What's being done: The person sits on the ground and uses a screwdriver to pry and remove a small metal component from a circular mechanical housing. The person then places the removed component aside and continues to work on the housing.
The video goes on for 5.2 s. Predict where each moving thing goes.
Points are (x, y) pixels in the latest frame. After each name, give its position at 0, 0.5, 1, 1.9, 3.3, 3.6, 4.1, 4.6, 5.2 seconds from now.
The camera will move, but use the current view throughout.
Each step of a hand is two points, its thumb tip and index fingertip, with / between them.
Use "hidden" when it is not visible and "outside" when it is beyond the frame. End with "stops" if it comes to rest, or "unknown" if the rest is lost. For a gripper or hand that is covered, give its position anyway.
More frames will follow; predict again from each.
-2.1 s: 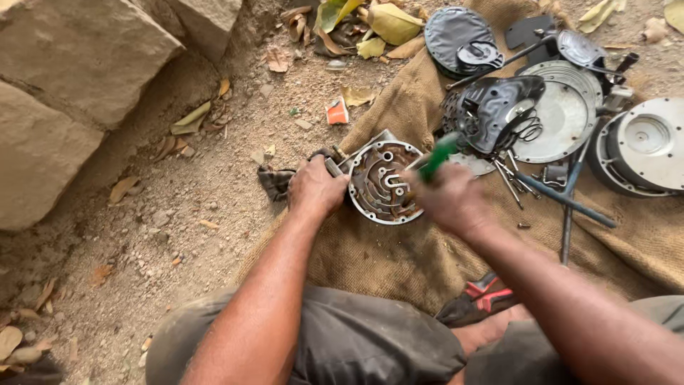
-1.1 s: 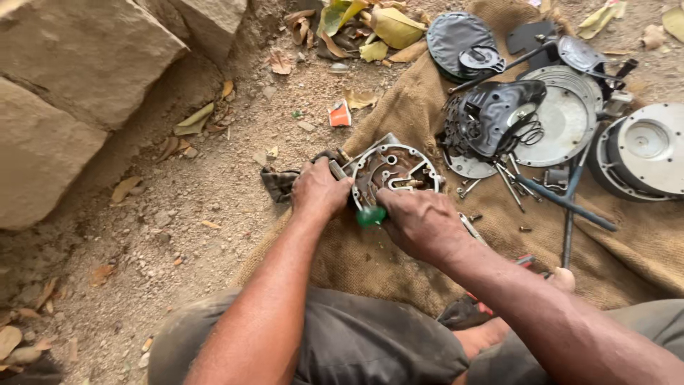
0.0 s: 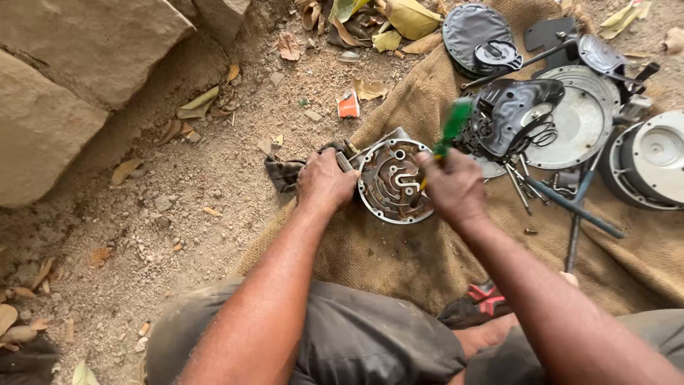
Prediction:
green-handled screwdriver: (439, 153) (417, 169) (446, 168) (487, 149) (500, 157) (488, 156) (469, 168) (458, 173) (418, 236)
right hand: (418, 158)/(420, 176) (408, 177)/(415, 177) (419, 179)/(418, 178) (464, 153)/(458, 156) (466, 162)/(463, 164) (453, 169)/(450, 171) (444, 177)/(440, 179) (423, 187)/(420, 184) (385, 218)/(388, 209)

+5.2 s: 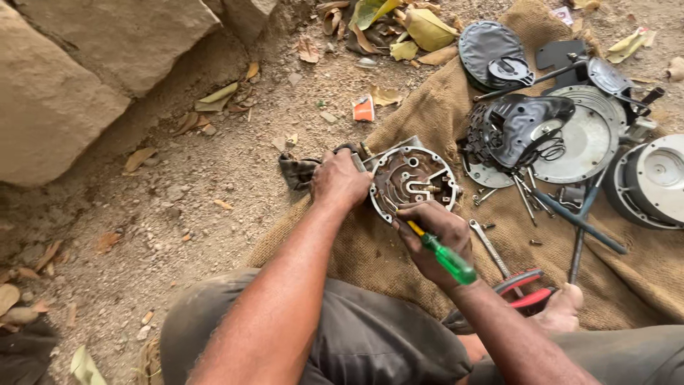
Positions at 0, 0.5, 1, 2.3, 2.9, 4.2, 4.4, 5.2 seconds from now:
green-handled screwdriver: (431, 243) (420, 249) (426, 223) (436, 226) (417, 205) (430, 164) (432, 130) (420, 135)
right hand: (399, 223)/(403, 214) (401, 234)/(395, 226) (403, 218)/(400, 208) (393, 220)/(393, 212) (397, 218)/(405, 211) (397, 155)/(400, 154) (400, 139)/(402, 140) (389, 147)/(387, 151)

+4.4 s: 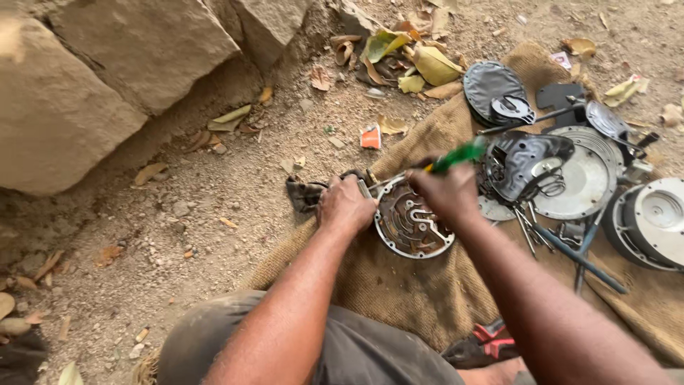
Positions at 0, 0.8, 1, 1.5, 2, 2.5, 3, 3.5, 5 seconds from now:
green-handled screwdriver: (440, 164) (428, 168) (424, 201) (447, 197) (393, 226) (436, 174) (513, 196) (470, 189) (469, 180)
right hand: (409, 171)/(411, 171) (399, 178)/(396, 182) (401, 191)/(403, 189) (415, 188)/(417, 185) (392, 226)/(385, 213) (410, 174)/(410, 176) (468, 191)/(466, 189) (435, 188)/(437, 190) (440, 185)/(440, 190)

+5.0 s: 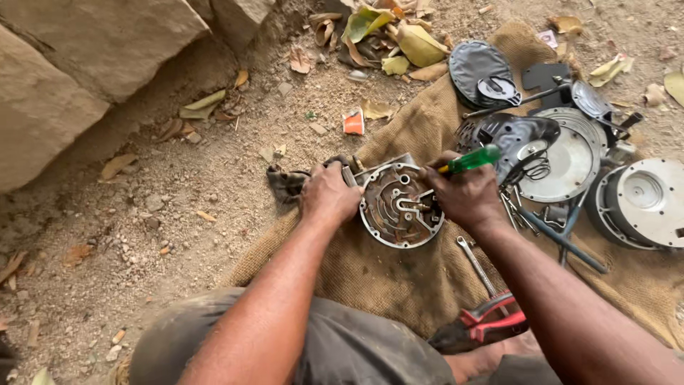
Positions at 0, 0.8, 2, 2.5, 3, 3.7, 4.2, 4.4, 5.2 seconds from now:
green-handled screwdriver: (457, 165) (460, 197) (539, 169) (657, 182) (654, 182) outside outside outside (668, 175)
dark dirty rag: (286, 184) (286, 184) (286, 184) (286, 184) (319, 208) (356, 163) (416, 204) (406, 220) (438, 169)
left hand: (362, 194)/(340, 177) (362, 192)/(343, 173) (363, 193)/(344, 178) (361, 192)/(344, 176) (378, 262)/(361, 242) (380, 180)/(372, 165) (476, 233)/(474, 227) (443, 254)/(447, 245) (440, 191)/(456, 169)
right hand: (428, 170)/(428, 175) (429, 188)/(437, 196) (475, 180)/(478, 182) (574, 173)/(573, 174) (571, 183)/(571, 183) (641, 157)/(643, 157) (636, 151)/(635, 152) (639, 158)/(634, 162) (609, 148)/(609, 153)

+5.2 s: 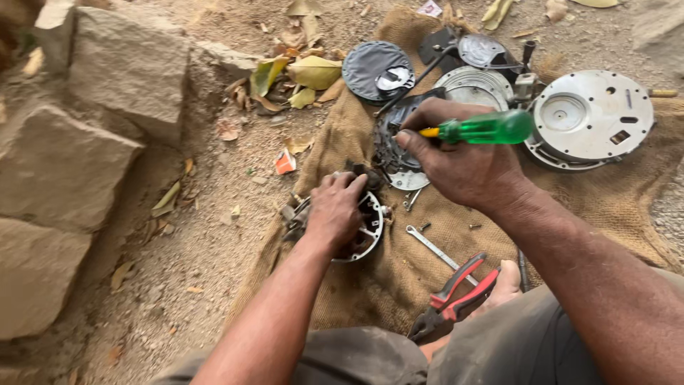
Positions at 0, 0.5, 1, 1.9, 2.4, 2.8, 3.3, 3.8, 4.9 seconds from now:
green-handled screwdriver: (460, 132) (438, 141) (404, 189) (385, 173) (376, 194) (382, 187) (363, 239) (370, 226) (374, 201)
dark dirty rag: (361, 180) (317, 222) (292, 258) (294, 268) stops
left hand: (353, 204)/(361, 178) (313, 251)/(318, 239) (287, 284)/(274, 261) (280, 292)/(281, 266) stops
right hand: (400, 132)/(407, 134) (391, 155)/(398, 151) (377, 205)/(383, 195) (361, 185)/(360, 180) (370, 201)/(368, 201) (364, 201)/(361, 199) (358, 242)/(349, 242) (363, 227)/(357, 228) (363, 201)/(361, 204)

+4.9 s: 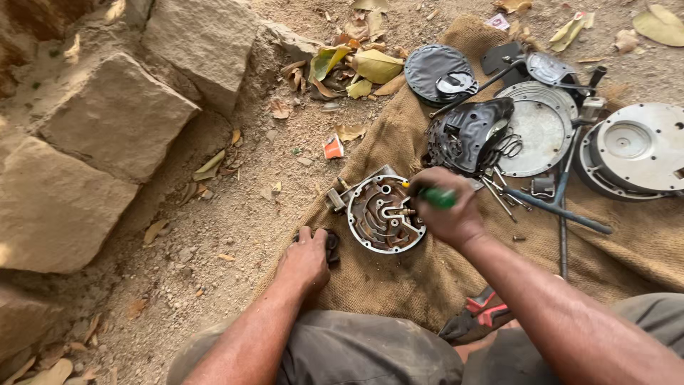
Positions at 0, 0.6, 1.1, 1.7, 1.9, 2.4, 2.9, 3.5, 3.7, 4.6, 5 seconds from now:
green-handled screwdriver: (427, 192) (438, 170) (429, 175) (449, 177) (440, 175) (385, 211) (434, 170) (418, 188) (428, 182) (423, 188) (419, 184)
dark dirty rag: (328, 246) (331, 243) (329, 249) (330, 246) (332, 245) (333, 242) (333, 244) (344, 215) stops
left hand: (318, 265)/(320, 240) (318, 263)/(320, 239) (318, 267)/(318, 241) (318, 263)/(319, 238) (319, 261)/(321, 240) (320, 259)/(322, 235) (322, 252)/(322, 234) (352, 228)/(340, 217) (357, 229)/(342, 218) (379, 254)/(346, 212) (374, 252)/(343, 213)
right hand: (416, 191)/(414, 194) (425, 181)/(423, 181) (416, 179)/(413, 180) (424, 179)/(433, 173) (414, 177)/(421, 171) (391, 196)/(382, 194) (416, 174)/(415, 171) (401, 184)/(407, 186) (405, 182)/(408, 188) (405, 185)/(411, 187) (398, 184)/(404, 186)

